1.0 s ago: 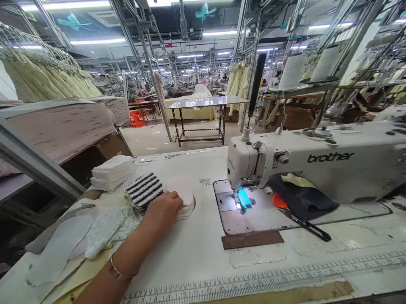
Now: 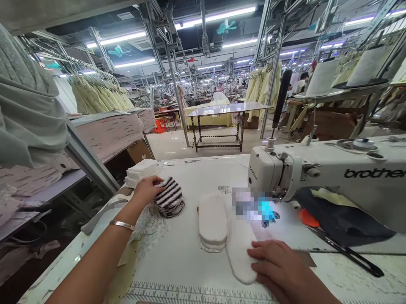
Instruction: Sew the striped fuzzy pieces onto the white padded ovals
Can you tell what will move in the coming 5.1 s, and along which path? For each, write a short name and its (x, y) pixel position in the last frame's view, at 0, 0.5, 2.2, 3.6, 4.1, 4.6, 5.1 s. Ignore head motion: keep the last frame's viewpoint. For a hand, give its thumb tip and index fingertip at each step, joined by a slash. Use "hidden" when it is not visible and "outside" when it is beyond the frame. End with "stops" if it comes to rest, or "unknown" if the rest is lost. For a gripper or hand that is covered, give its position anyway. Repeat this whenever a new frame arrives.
striped fuzzy oval piece: (167, 193) (205, 207) (253, 253) hidden hidden (248, 252) (250, 250)
white padded oval: (242, 251) (268, 262) hidden hidden hidden hidden hidden
left hand: (166, 183)/(162, 183) (204, 195)/(202, 191) (243, 224)/(242, 224) unknown
right hand: (263, 269)/(254, 269) outside/(284, 280) unknown

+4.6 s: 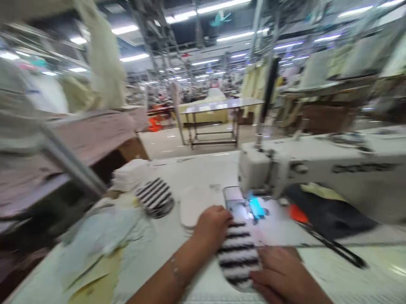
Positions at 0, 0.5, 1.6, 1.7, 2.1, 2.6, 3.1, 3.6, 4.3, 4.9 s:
striped fuzzy oval piece: (238, 253) (240, 249) (244, 249) (243, 249) (241, 251) (249, 256) (251, 235) (251, 234) (241, 210) (240, 206)
left hand: (233, 219)/(236, 222) (233, 217)/(236, 220) (236, 219)/(235, 222) (236, 219)/(235, 221) (234, 218)/(234, 221) (248, 235)/(253, 232) (252, 220)/(258, 216) (253, 219)/(257, 215) (253, 215)/(256, 219) (248, 212)/(250, 216)
right hand: (261, 280)/(257, 284) (263, 271)/(261, 279) (275, 265)/(270, 266) (277, 266)/(268, 265) (267, 280)/(262, 283) (266, 276)/(266, 282) (273, 253)/(273, 257) (271, 253)/(270, 257) (259, 227)/(261, 230) (262, 223)/(257, 222)

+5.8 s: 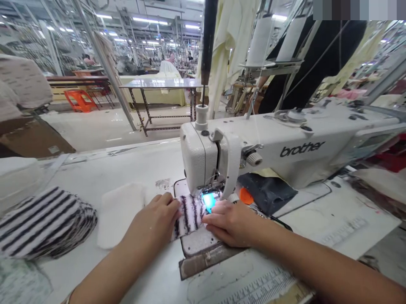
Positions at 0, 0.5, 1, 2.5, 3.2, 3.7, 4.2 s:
striped fuzzy oval piece: (187, 215) (184, 215) (195, 213) (194, 223) hidden hidden (197, 217)
left hand: (176, 208)/(179, 210) (157, 208)/(165, 213) (197, 218)/(202, 220) (198, 223)/(205, 218) unknown
right hand: (209, 225)/(206, 224) (209, 230)/(207, 231) (211, 231)/(209, 232) (214, 208)/(212, 209) (211, 226)/(211, 223) unknown

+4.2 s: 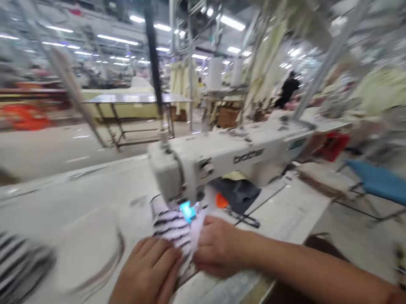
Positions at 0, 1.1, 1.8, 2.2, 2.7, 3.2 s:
striped fuzzy oval piece: (173, 235) (170, 243) (173, 245) (173, 246) (167, 233) (164, 221)
right hand: (196, 272)/(201, 265) (192, 262)/(200, 264) (194, 265)/(191, 269) (194, 262)/(188, 266) (190, 252)/(186, 257) (187, 239)/(186, 243)

